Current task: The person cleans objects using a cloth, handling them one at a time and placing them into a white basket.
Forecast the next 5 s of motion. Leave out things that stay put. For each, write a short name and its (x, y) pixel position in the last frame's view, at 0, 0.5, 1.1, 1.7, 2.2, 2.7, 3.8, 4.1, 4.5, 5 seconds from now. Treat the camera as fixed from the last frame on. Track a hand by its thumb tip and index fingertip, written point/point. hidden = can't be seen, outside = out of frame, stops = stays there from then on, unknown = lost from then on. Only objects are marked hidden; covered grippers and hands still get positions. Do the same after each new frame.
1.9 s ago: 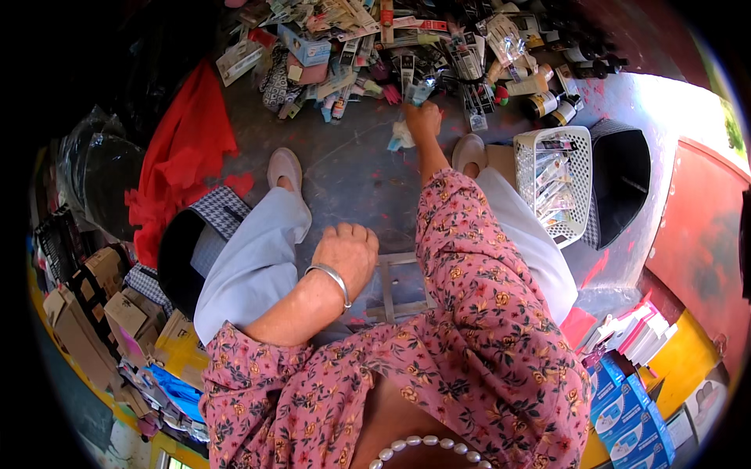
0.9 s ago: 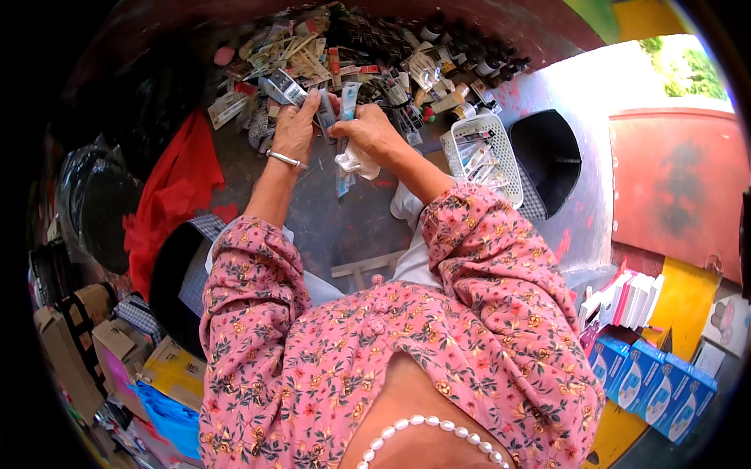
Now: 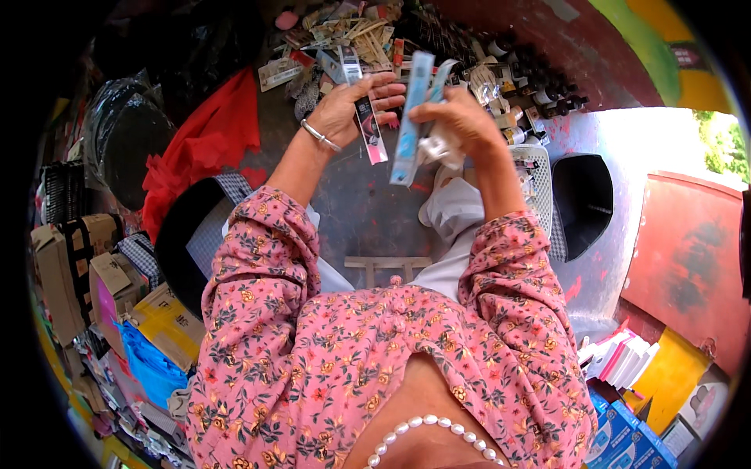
white cloth: (441, 148) (429, 151) (442, 151) (441, 147) (443, 132) (468, 106) (483, 95) (486, 93) (373, 146) (407, 179)
bunch of long blue and black cosmetic packets: (405, 117) (402, 126) (400, 136) (398, 145) (412, 133) (402, 116) (397, 151) (391, 106) (355, 82) (382, 78)
left hand: (374, 73)/(396, 77) (415, 127)/(425, 126) (421, 145)/(420, 144) (421, 139)/(410, 145) (428, 127)/(429, 127) (415, 124)/(416, 129) (423, 136)/(429, 134) (403, 98)/(412, 99) (354, 69)/(378, 69) (374, 67)/(396, 74)
right hand: (417, 113)/(412, 105) (402, 107)/(415, 116) (415, 103)/(415, 95) (419, 101)/(417, 95) (439, 98)/(436, 93) (469, 64)/(474, 69) (422, 76)/(431, 71) (506, 60)/(502, 67) (371, 127)/(374, 122) (376, 136)/(372, 159)

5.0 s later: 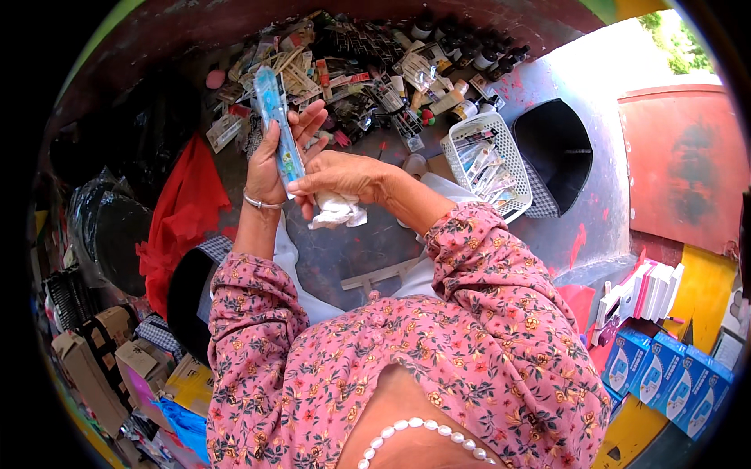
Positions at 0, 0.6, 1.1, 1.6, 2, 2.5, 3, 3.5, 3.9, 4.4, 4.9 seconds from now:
white cloth: (337, 211) (340, 184) (342, 161) (326, 200) (320, 138) (339, 108) (330, 180) (340, 204) (342, 214) (326, 200) (307, 183)
bunch of long blue and black cosmetic packets: (279, 129) (299, 124) (285, 164) (277, 155) (311, 178) (324, 198) (278, 176) (288, 148) (281, 150) (325, 210) (297, 155)
left hand: (271, 120)/(292, 118) (287, 119)/(306, 113) (283, 122)/(290, 135) (258, 121)/(277, 118) (300, 127)/(315, 134) (346, 172)/(355, 176) (271, 127)/(286, 125) (270, 121)/(297, 113) (286, 132)/(289, 131) (350, 183)/(358, 180) (295, 131)/(306, 126)
right hand: (293, 185)/(301, 205) (326, 175)/(338, 173) (319, 136)/(330, 134) (310, 177)/(314, 170) (315, 107)/(322, 107) (339, 85)/(343, 85) (299, 144)/(317, 151) (300, 186)/(314, 189) (304, 205)/(323, 193) (317, 110)/(323, 103) (294, 154)/(299, 150)

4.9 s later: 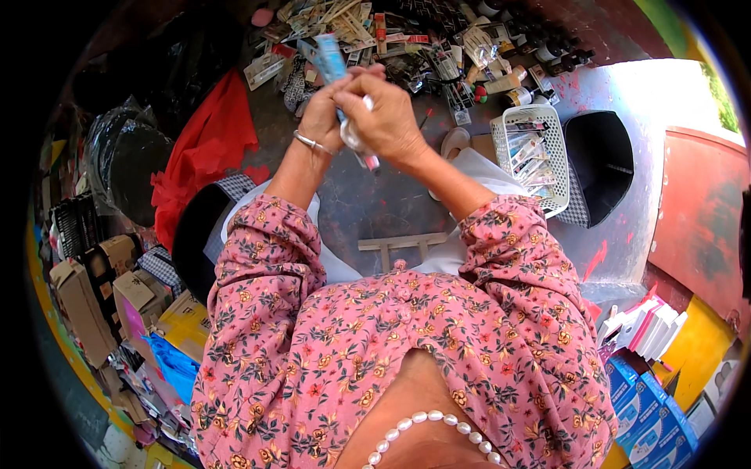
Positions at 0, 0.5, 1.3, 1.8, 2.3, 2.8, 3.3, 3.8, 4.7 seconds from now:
white cloth: (353, 131) (404, 121) (416, 149) (374, 85) (356, 83) (400, 111) (397, 157) (383, 150) (509, 146)
bunch of long blue and black cosmetic packets: (344, 101) (338, 91) (358, 105) (378, 148) (371, 162) (322, 88) (355, 88) (360, 74) (510, 127)
left hand: (346, 75)/(359, 72) (337, 63)/(352, 54) (359, 78)/(379, 56) (397, 114)/(405, 98) (358, 94)/(366, 83) (324, 74)/(327, 56) (352, 62)/(371, 53) (362, 58)/(387, 52) (370, 101)/(379, 104)
right hand: (344, 97)/(350, 95) (375, 81)/(394, 85) (378, 116)/(378, 129) (368, 71)/(367, 54) (360, 82)/(360, 68) (380, 65)/(392, 76) (356, 126)/(369, 130) (350, 130)/(364, 123) (509, 124)/(510, 134)

